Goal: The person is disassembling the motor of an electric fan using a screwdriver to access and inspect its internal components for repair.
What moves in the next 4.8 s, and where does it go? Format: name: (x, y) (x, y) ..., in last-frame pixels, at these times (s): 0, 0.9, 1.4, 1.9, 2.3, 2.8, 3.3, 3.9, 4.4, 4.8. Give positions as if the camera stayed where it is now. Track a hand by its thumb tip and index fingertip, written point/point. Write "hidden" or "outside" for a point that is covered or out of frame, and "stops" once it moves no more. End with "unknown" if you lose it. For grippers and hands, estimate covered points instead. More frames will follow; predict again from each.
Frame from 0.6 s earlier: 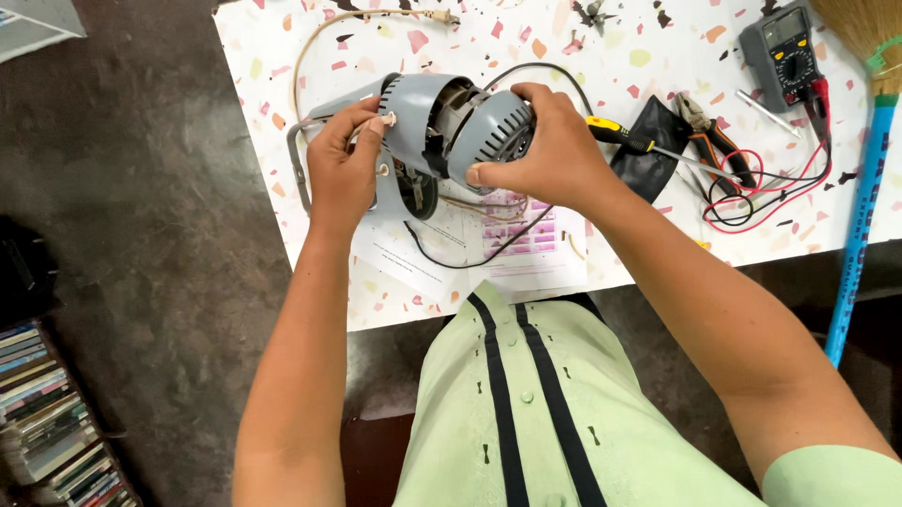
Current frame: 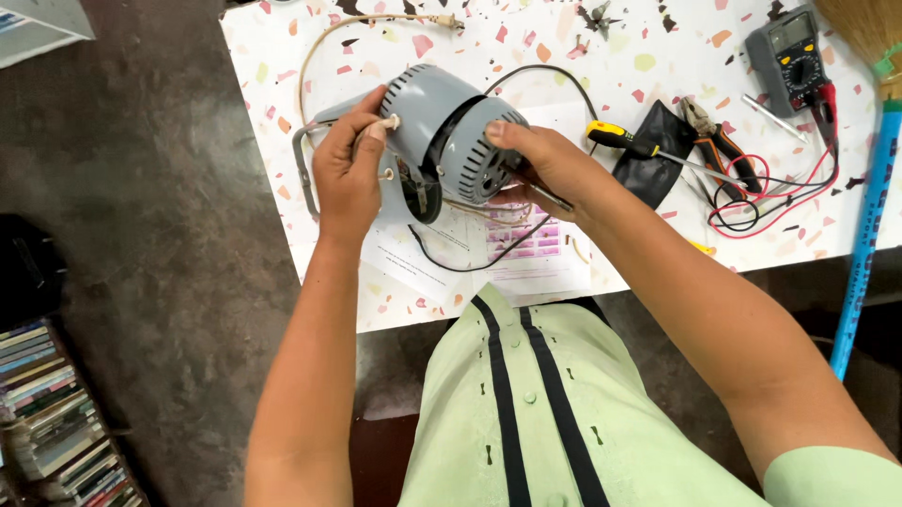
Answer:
gray fan motor housing: (451, 132) (455, 132) (444, 126) (436, 130) (441, 133) (451, 125) (464, 114) (467, 101) (463, 102) (465, 118)
left hand: (377, 128)/(390, 128) (386, 124)/(401, 126) (357, 144)/(362, 154) (361, 117)/(390, 125) (372, 119)/(396, 98) (378, 120)/(386, 154) (418, 116)/(363, 148) (421, 103)/(404, 134) (420, 111)/(401, 131) (434, 99)/(420, 123)
right hand: (488, 130)/(471, 144) (483, 143)/(489, 139) (450, 208)/(506, 101) (442, 216)/(489, 95) (442, 221)/(497, 84) (455, 212)/(503, 86) (482, 155)/(496, 88) (489, 129)/(499, 81) (481, 138)/(496, 79) (499, 113)/(482, 80)

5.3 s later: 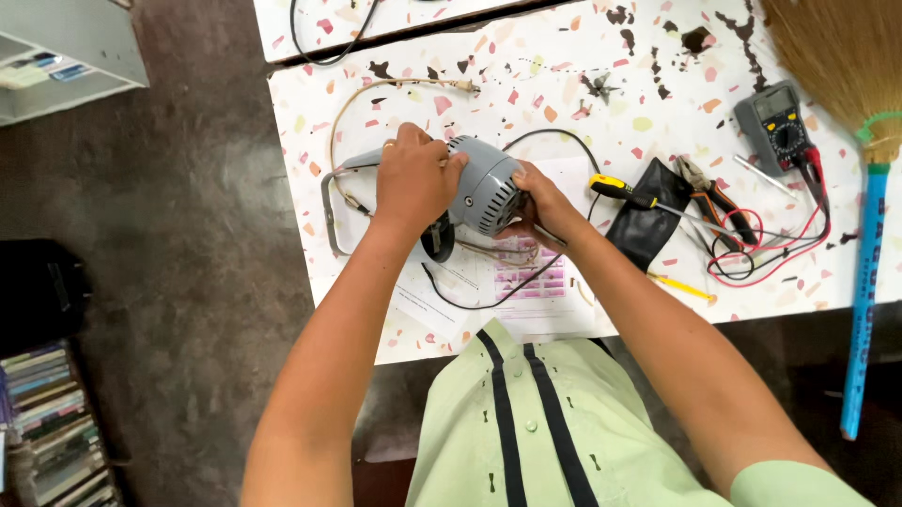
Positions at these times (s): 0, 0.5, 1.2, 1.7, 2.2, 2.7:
gray fan motor housing: (482, 184) (488, 186) (491, 146) (507, 201) (515, 216) (519, 232)
left hand: (462, 151)/(440, 166) (464, 155)/(449, 176) (452, 181)/(439, 196) (521, 229)/(470, 152) (511, 255)/(478, 157) (496, 268)/(486, 171)
right hand: (515, 172)/(499, 162) (520, 167)/(496, 173) (506, 177)/(515, 94) (505, 193)/(515, 159) (548, 237)/(526, 172) (543, 271)/(532, 175)

